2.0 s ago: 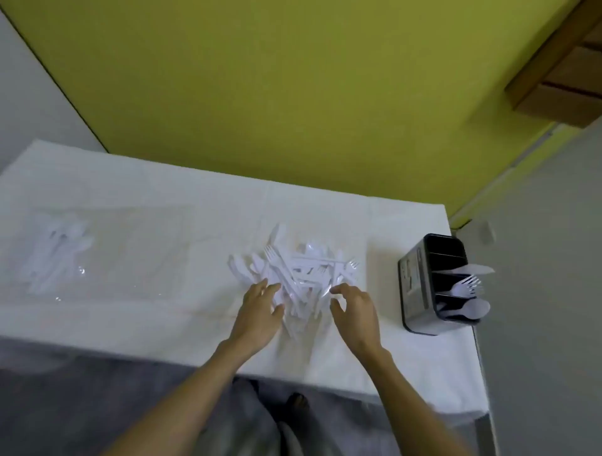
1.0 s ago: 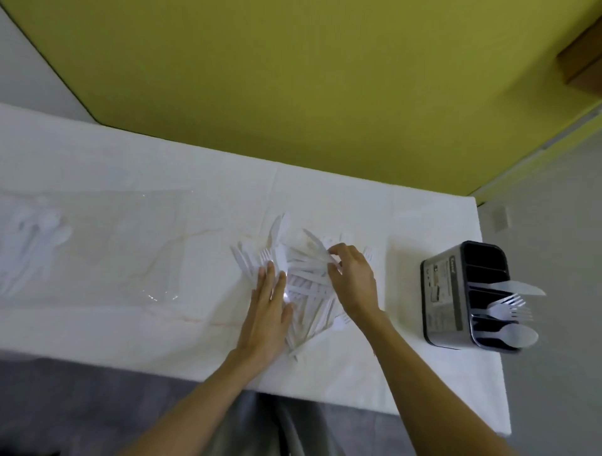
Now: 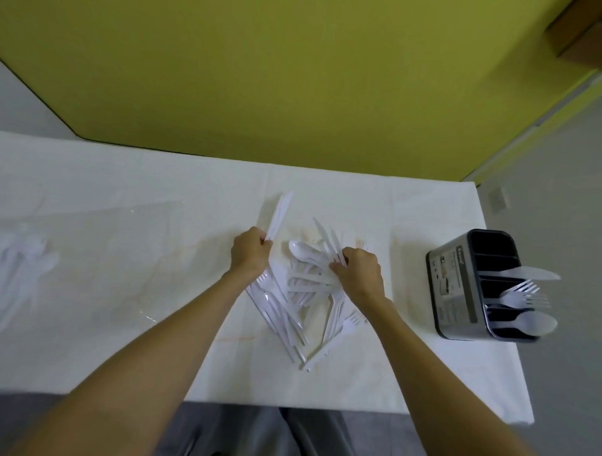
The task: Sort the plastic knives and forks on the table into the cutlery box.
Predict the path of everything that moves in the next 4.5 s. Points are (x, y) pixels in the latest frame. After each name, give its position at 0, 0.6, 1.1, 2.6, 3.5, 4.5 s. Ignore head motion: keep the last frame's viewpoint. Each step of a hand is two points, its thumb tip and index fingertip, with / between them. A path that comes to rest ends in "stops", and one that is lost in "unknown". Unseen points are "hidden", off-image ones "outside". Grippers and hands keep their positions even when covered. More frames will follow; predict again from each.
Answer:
bunch of white plastic knives: (330, 244) (339, 249) (427, 243) (502, 257) stops
white plastic knife: (277, 221) (310, 256) (326, 230) hidden hidden hidden
left hand: (266, 240)/(264, 244) (305, 274)/(305, 275) (333, 248)/(327, 243) (369, 296)/(362, 295) (341, 279)/(326, 288) (334, 301)/(321, 311)
right hand: (336, 261)/(344, 272) (324, 257)/(325, 263) (407, 248)/(406, 253) (442, 264)/(441, 262) (371, 285)/(386, 298) (363, 289)/(382, 281)

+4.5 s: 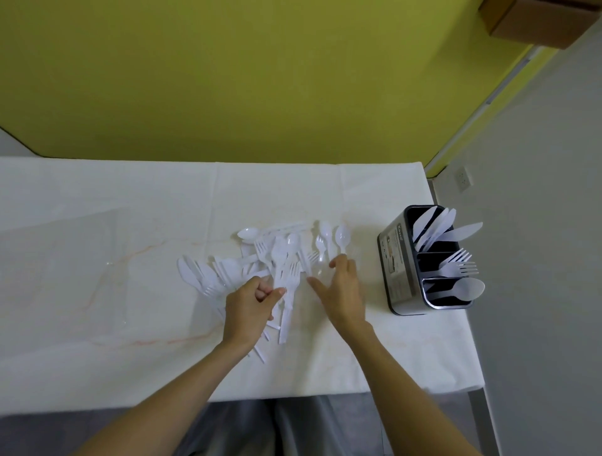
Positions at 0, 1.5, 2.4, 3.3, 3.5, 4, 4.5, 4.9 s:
bunch of white plastic knives: hidden (355, 258) (334, 251) (336, 254) (334, 254) (337, 255) stops
left hand: (282, 290)/(269, 301) (318, 279)/(309, 293) (255, 262)/(251, 260) (264, 258)/(235, 260) (288, 268)/(252, 262) (271, 275)/(258, 269) (264, 273)/(258, 275) (281, 273)/(267, 263)
right hand: (313, 275)/(331, 266) (345, 276)/(353, 280) (323, 272)/(326, 271) (325, 276)/(327, 276) (323, 277)/(324, 274) (327, 279)/(329, 277) stops

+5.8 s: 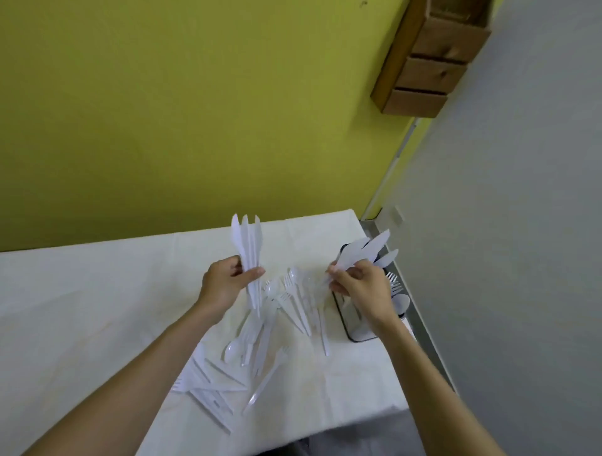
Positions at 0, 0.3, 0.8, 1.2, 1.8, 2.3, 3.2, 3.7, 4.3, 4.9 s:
bunch of white plastic knives: (357, 256) (403, 247) (374, 261) (376, 260) (382, 262) stops
bunch of white plastic knives: (248, 256) (292, 236) (344, 238) (362, 259) (369, 261) stops
white plastic spoon: hidden hidden hidden hidden hidden hidden hidden (237, 330) (216, 337) (266, 322)
left hand: (265, 268)/(258, 270) (315, 247)/(311, 245) (367, 248)/(352, 262) (364, 279)/(360, 268) (275, 380)/(255, 377) (272, 336)/(265, 338) (239, 332)/(231, 337) (236, 328)/(229, 335) (211, 323)/(212, 330) (256, 331)/(267, 326)
right hand: (332, 267)/(333, 278) (384, 255)/(389, 268) (387, 264)/(388, 254) (393, 271)/(385, 248) (299, 331)/(308, 341) (290, 321)/(296, 333) (258, 328)/(278, 319) (265, 317)/(262, 304) (244, 323)/(254, 331) (294, 312)/(300, 308)

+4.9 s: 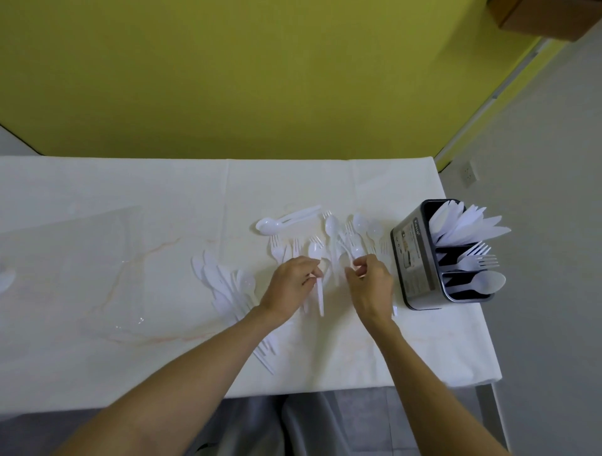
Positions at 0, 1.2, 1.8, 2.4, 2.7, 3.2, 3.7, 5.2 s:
bunch of white plastic knives: hidden hidden hidden hidden hidden hidden (265, 282) (267, 260)
bunch of white plastic knives: (215, 282) (215, 282) (215, 282) (215, 282) (215, 282) (215, 282) (215, 282) (185, 266)
pair of white plastic spoons: (283, 222) (293, 218) (294, 253) (283, 239) (276, 246) (297, 245) (297, 245) hidden
white plastic fork: (256, 327) (256, 327) (256, 327) (259, 328) (251, 311) (215, 290) (284, 258) hidden
left hand: (307, 279)/(319, 275) (278, 221)/(278, 213) (274, 241)/(291, 243) (274, 328)/(273, 321) (265, 306)/(272, 302) (233, 303)/(226, 292) (260, 293)/(239, 287) (217, 278)/(211, 288)
right hand: (351, 266)/(357, 263) (286, 279)/(301, 266) (348, 277)/(349, 278) (305, 264)/(299, 240) (306, 261)/(300, 247) (260, 300)/(269, 284) (306, 282)/(315, 270) (266, 282)/(278, 285)

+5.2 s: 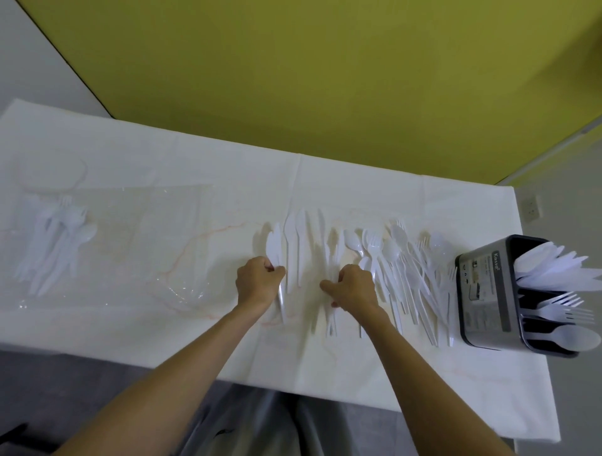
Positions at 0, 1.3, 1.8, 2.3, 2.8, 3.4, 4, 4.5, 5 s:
bunch of white plastic knives: (329, 263) (351, 241) outside outside (585, 268) (595, 277) (591, 272) (577, 273) (566, 274)
bunch of white plastic knives: (276, 259) (306, 253) (505, 221) outside (578, 269) (566, 273) (551, 266) (546, 266) (541, 266)
left hand: (276, 270)/(270, 279) (307, 253)/(303, 263) (480, 237)/(475, 237) (559, 265)/(549, 267) (527, 274)/(529, 263) (546, 285)/(537, 272) (553, 283)/(525, 272) (508, 279)/(507, 267) (392, 271)/(385, 261)
right hand: (324, 284)/(336, 290) (345, 263)/(350, 265) (593, 259)/(599, 267) (581, 269)/(585, 278) (570, 287)/(570, 278) outside outside (571, 263)/(568, 230) (435, 295)/(447, 275)

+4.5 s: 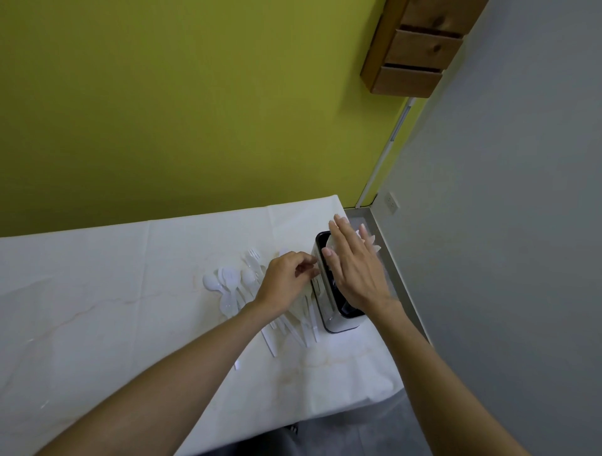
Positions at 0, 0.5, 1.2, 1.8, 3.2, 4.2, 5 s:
bunch of white plastic spoons: hidden hidden hidden (200, 300) (176, 298) (192, 312) (211, 300)
white plastic spoon: hidden hidden hidden (260, 273) (260, 273) (260, 273) (270, 282)
left hand: (317, 268)/(317, 259) (243, 296)/(237, 290) (201, 324)/(194, 318) (194, 315)/(191, 322) (179, 321)/(168, 328) (203, 336)/(193, 345) (219, 304)/(216, 318)
right hand: (330, 242)/(335, 219) (278, 303)/(287, 282) (230, 328)/(244, 298) (264, 308)/(270, 299) (226, 312)/(234, 318) (261, 298)/(268, 303) (262, 298)/(270, 302)

